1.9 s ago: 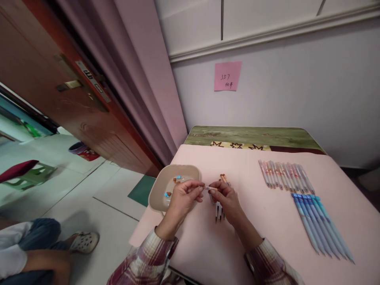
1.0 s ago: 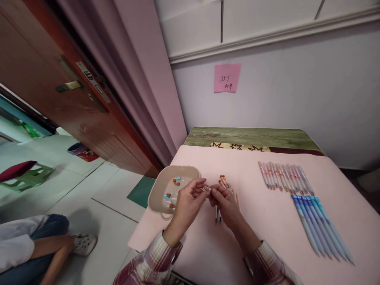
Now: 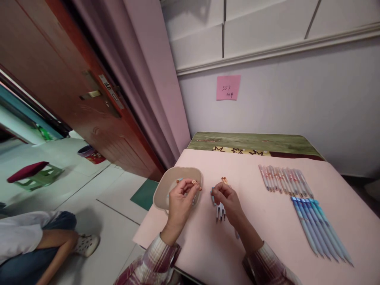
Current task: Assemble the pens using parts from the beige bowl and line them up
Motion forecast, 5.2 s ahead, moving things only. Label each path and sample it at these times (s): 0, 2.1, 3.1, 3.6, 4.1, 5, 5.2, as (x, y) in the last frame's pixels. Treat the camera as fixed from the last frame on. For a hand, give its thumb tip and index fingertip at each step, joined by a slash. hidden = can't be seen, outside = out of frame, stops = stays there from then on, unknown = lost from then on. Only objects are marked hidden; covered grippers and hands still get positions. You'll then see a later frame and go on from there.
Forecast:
peach upper pen barrel with brown end: (197, 184) (205, 205) (208, 206) (209, 207) (210, 210) (216, 215) (216, 217)
white ink refill with black tip: hidden hidden hidden (226, 189) (240, 200) (229, 203) (228, 204)
left hand: (200, 185)/(196, 184) (206, 204)/(207, 201) (208, 204)/(210, 200) (208, 204)/(211, 201) (210, 208)/(211, 204) (215, 215)/(218, 212) (216, 217)/(219, 214)
right hand: (214, 190)/(214, 196) (243, 215)/(241, 211) (222, 187)/(223, 183) (231, 178)/(231, 179) (242, 195)/(242, 194) (225, 200)/(221, 204) (221, 203)/(220, 212)

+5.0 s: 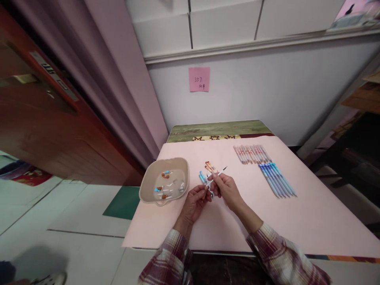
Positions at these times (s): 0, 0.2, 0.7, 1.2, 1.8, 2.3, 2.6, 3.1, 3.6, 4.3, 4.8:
peach upper pen barrel with brown end: (207, 191) (207, 192) (207, 195) (207, 195) (205, 196) (207, 196) (206, 196) (208, 200) (210, 202) (210, 199) (205, 192)
white ink refill with black tip: (217, 177) (215, 178) (210, 181) (203, 178) (203, 177) (204, 178) (204, 177) (208, 184) (213, 183) (212, 184) hidden
peach lower pen barrel: (223, 179) (223, 179) (223, 179) (223, 179) (223, 179) (228, 174) (228, 171) (233, 170) (219, 161) (215, 176) (222, 186)
left hand: (206, 191)/(208, 188) (207, 192)/(209, 190) (207, 192)/(209, 190) (207, 191)/(208, 185) (206, 191)/(206, 186) (207, 192)/(206, 188) (206, 191)/(207, 183) (209, 194)/(210, 188) (212, 197)/(212, 191) (211, 195)/(211, 189) (208, 192)/(206, 190)
right hand: (214, 174)/(209, 180) (210, 177)/(211, 187) (225, 174)/(221, 179) (223, 195)/(229, 197) (227, 183)/(230, 187) (233, 180)/(233, 182) (233, 176)/(233, 176) (236, 163)/(235, 163) (220, 153)/(220, 154) (213, 169)/(214, 169) (222, 185)/(223, 184)

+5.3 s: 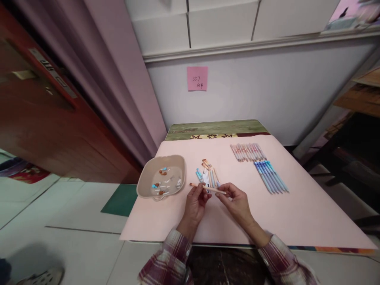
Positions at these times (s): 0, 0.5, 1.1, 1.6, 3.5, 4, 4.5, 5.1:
peach upper pen barrel with brown end: (197, 186) (197, 186) (197, 183) (197, 184) (205, 165) (208, 166) (215, 164) (223, 172)
peach lower pen barrel: (217, 191) (218, 192) (214, 192) (214, 195) (212, 172) (216, 173) (224, 171) (230, 179)
small brown pen cap: hidden hidden hidden hidden hidden (204, 157) (211, 157) (220, 167)
right hand: (217, 193)/(219, 191) (220, 194)/(220, 191) (218, 195)/(217, 198) (219, 195)/(216, 204) (213, 174)/(211, 179) (218, 180)/(220, 188) (226, 178)/(228, 187) (231, 186)/(231, 187)

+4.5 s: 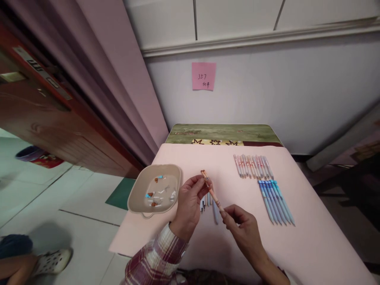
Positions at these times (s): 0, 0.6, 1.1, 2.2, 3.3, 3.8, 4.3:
peach upper pen barrel with brown end: (212, 192) (223, 199) (259, 186) (254, 190) stops
peach lower pen barrel: (220, 208) (231, 213) (263, 200) (257, 211) stops
small brown pen cap: (208, 183) (219, 192) (257, 180) (253, 184) stops
peach upper pen barrel with brown end: hidden hidden hidden (206, 176) (206, 176) (205, 178) (201, 192)
left hand: (206, 179)/(204, 178) (220, 190)/(216, 186) (215, 212)/(214, 211) (152, 193)/(153, 193) (132, 192)/(132, 192) (130, 193)/(130, 192) (152, 194)/(154, 193)
right hand: (222, 212)/(223, 221) (228, 216)/(228, 217) (264, 204)/(263, 206) (215, 215)/(220, 220) (208, 176)/(210, 178) (205, 177)/(209, 180) (201, 190)/(202, 191)

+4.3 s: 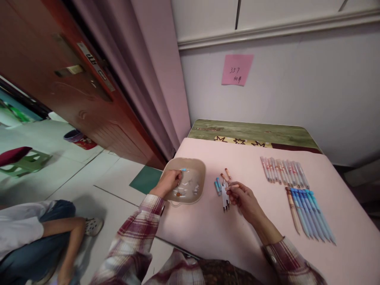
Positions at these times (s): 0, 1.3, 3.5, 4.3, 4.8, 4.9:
peach upper pen barrel with brown end: (230, 188) (218, 189) (216, 188) (212, 191) stops
left hand: (178, 182)/(180, 182) (208, 187)/(207, 188) unknown
right hand: (231, 186)/(230, 188) (215, 190)/(217, 190) (216, 192)/(216, 190) (214, 194)/(212, 193) stops

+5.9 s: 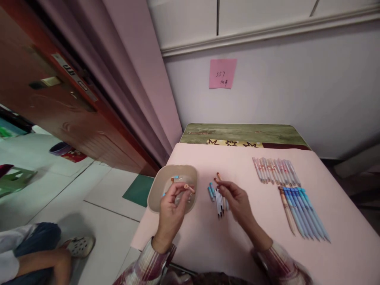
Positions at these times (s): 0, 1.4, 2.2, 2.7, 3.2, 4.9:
peach upper pen barrel with brown end: (189, 188) (194, 197) (205, 197) (190, 218) (192, 198) (198, 213)
left hand: (190, 192)/(189, 189) (195, 197)/(193, 196) (184, 200)/(185, 196) (187, 216)/(187, 213) (191, 196)/(193, 189) (199, 211)/(199, 207)
right hand: (222, 189)/(218, 186) (204, 202)/(205, 198) (207, 205)/(205, 202) (201, 221)/(199, 219) (239, 197)/(240, 202) (218, 202)/(215, 199)

